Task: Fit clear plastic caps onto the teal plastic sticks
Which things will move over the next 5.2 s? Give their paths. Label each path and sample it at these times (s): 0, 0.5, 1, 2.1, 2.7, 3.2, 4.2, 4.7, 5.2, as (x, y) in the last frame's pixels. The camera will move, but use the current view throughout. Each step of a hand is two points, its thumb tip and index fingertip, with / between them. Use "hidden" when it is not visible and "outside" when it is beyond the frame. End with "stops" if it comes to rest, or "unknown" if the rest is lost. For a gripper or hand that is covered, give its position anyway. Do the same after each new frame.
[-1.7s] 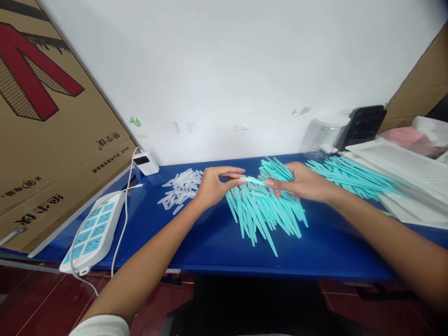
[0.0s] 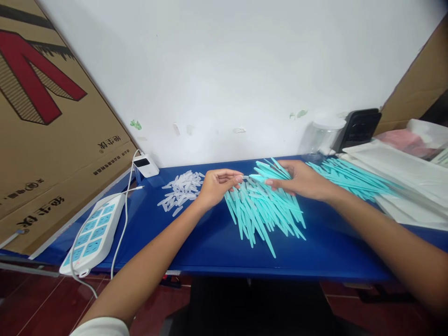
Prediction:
bunch of teal plastic sticks: (274, 172) (276, 170) (275, 172) (273, 172) (286, 159) (288, 156) (275, 168) (271, 173) (275, 166)
clear plastic cap: (244, 177) (246, 175) (244, 178) (251, 187) (247, 181) hidden hidden hidden hidden
teal plastic stick: (263, 178) (265, 177) (264, 180) (268, 190) (267, 179) hidden hidden hidden hidden
clear plastic cap: hidden hidden hidden hidden hidden hidden (238, 172) (252, 182) (248, 178)
teal plastic stick: hidden hidden hidden hidden hidden (272, 160) (262, 174) (267, 185) (266, 181)
left hand: (244, 178)/(243, 176) (244, 177)/(244, 174) (243, 176)/(243, 177) (255, 187)/(248, 190) (245, 180)/(239, 186) (212, 179)/(210, 178) (235, 173)/(236, 173) (247, 184)/(250, 184) (246, 179)/(246, 178)
right hand: (266, 184)/(269, 180) (267, 183)/(268, 177) (268, 187)/(267, 178) (261, 183)/(274, 177) (273, 166)/(285, 169) (280, 165)/(283, 169) (267, 178)/(270, 185) (264, 185)/(269, 192) (266, 175)/(268, 180)

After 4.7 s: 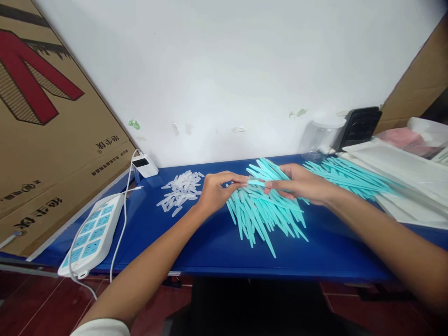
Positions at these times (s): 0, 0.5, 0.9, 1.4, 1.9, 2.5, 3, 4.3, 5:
bunch of teal plastic sticks: (271, 173) (275, 165) (285, 158) (283, 163) (281, 164) (280, 167) (280, 166) (274, 173) (283, 161)
clear plastic cap: hidden hidden hidden hidden hidden (238, 176) (240, 174) (248, 181) (243, 186)
teal plastic stick: hidden hidden hidden (265, 169) (263, 170) (260, 177) (262, 175) (263, 184) (261, 185)
left hand: (247, 184)/(249, 184) (245, 179)/(246, 178) (241, 182)/(242, 178) (202, 197)/(200, 190) (233, 174)/(233, 171) (239, 174)/(237, 174) (239, 176)/(239, 173) (245, 183)/(244, 177) (243, 189)/(245, 186)
right hand: (264, 185)/(268, 191) (265, 175)/(267, 179) (272, 165)/(284, 173) (270, 171)/(278, 177) (268, 173)/(276, 181) (267, 179)/(276, 188) (268, 176)/(277, 185) (264, 183)/(269, 188) (276, 165)/(283, 173)

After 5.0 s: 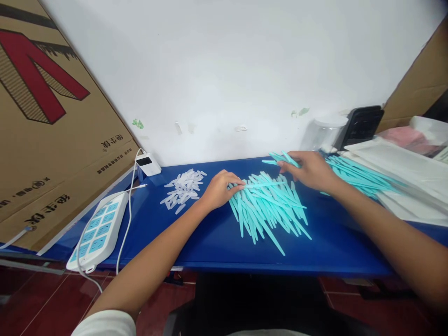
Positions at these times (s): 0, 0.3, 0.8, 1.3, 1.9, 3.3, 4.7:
bunch of teal plastic sticks: (286, 160) (286, 158) (285, 159) (277, 171) (275, 171) (279, 170) (274, 174)
clear plastic cap: hidden hidden (216, 165) (242, 172) (246, 175) hidden hidden
teal plastic stick: hidden (274, 162) (271, 163) (260, 174) (262, 176) hidden hidden
left hand: (245, 187)/(248, 185) (205, 180)/(206, 179) (218, 169)/(219, 168) (240, 173)/(240, 170) (245, 175)/(243, 172) (212, 185)/(210, 184) (248, 176)/(243, 176)
right hand: (279, 164)/(285, 172) (280, 161)/(289, 171) (278, 164)/(283, 173) (269, 180)/(271, 183) (268, 179)/(270, 183) (269, 178)/(274, 179) (262, 183)/(262, 183)

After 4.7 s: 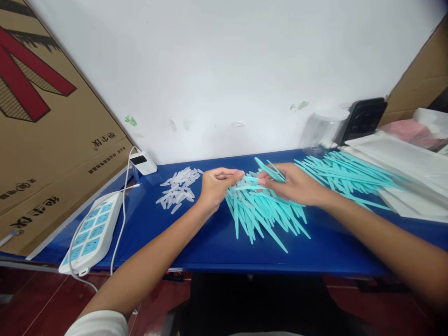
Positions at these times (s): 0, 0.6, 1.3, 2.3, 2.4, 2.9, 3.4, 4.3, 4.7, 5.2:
bunch of teal plastic sticks: (272, 172) (276, 166) (277, 168) (274, 176) (274, 176) (273, 176) (274, 169) (280, 161) (278, 160) (273, 173)
clear plastic cap: hidden hidden (206, 173) (239, 169) (240, 172) (249, 178) hidden hidden hidden hidden
clear plastic cap: hidden hidden hidden hidden hidden hidden hidden hidden (208, 177) (239, 176)
left hand: (245, 174)/(239, 174) (195, 170)/(194, 169) (207, 177)/(203, 177) (239, 169)/(241, 169) (241, 172)/(242, 170) (251, 179)/(247, 178) (242, 174)/(238, 175) (200, 184)/(197, 181) (206, 181)/(206, 183) (242, 178)/(242, 177)
right hand: (259, 181)/(259, 181) (269, 169)/(278, 181) (266, 172)/(276, 177) (260, 181)/(266, 183) (261, 181)/(267, 183) (259, 183)/(272, 186) (263, 174)/(269, 182) (275, 165)/(279, 172) (272, 163)/(268, 171) (265, 178)/(274, 184)

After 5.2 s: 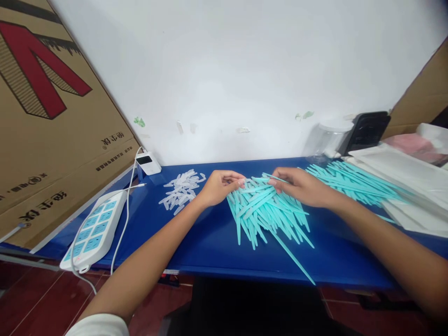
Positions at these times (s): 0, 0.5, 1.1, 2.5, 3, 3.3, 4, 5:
bunch of teal plastic sticks: (277, 179) (278, 181) (273, 182) (275, 171) (280, 179) (279, 180) (274, 175) (270, 171)
clear plastic cap: (244, 180) (249, 183) (258, 189) hidden hidden hidden hidden hidden
clear plastic cap: hidden hidden hidden (215, 176) (244, 181) (249, 185) hidden hidden
left hand: (246, 182)/(246, 182) (249, 185)/(248, 182) (254, 191)/(258, 192) (215, 178)/(212, 180) (244, 182)/(244, 182) (247, 186)/(247, 185) (259, 216)/(244, 201) (244, 190)/(219, 195)
right hand: (269, 184)/(278, 190) (268, 185)/(279, 201) (265, 191)/(266, 191) (276, 172)/(271, 171) (271, 183)/(265, 178) (268, 186)/(263, 182) (274, 177)/(271, 178) (275, 180)/(285, 183)

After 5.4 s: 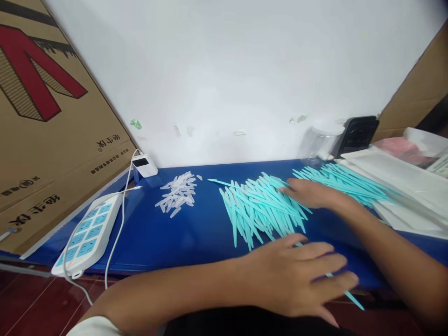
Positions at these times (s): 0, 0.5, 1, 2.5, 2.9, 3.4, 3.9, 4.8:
teal plastic stick: (329, 274) (317, 266) hidden hidden hidden hidden hidden hidden
left hand: (340, 332)/(340, 289) (349, 319)/(335, 315) (297, 250)/(286, 248) (259, 224)/(260, 218) (256, 237)/(236, 187) (271, 225)/(248, 185) (269, 230)/(242, 183) (264, 238)/(231, 192)
right hand: (279, 189)/(288, 195) (282, 187)/(290, 193) (278, 195)/(290, 202) (275, 188)/(302, 206) (270, 192)/(300, 214) (261, 190)/(282, 205) (267, 208)/(297, 211) (268, 200)/(275, 202)

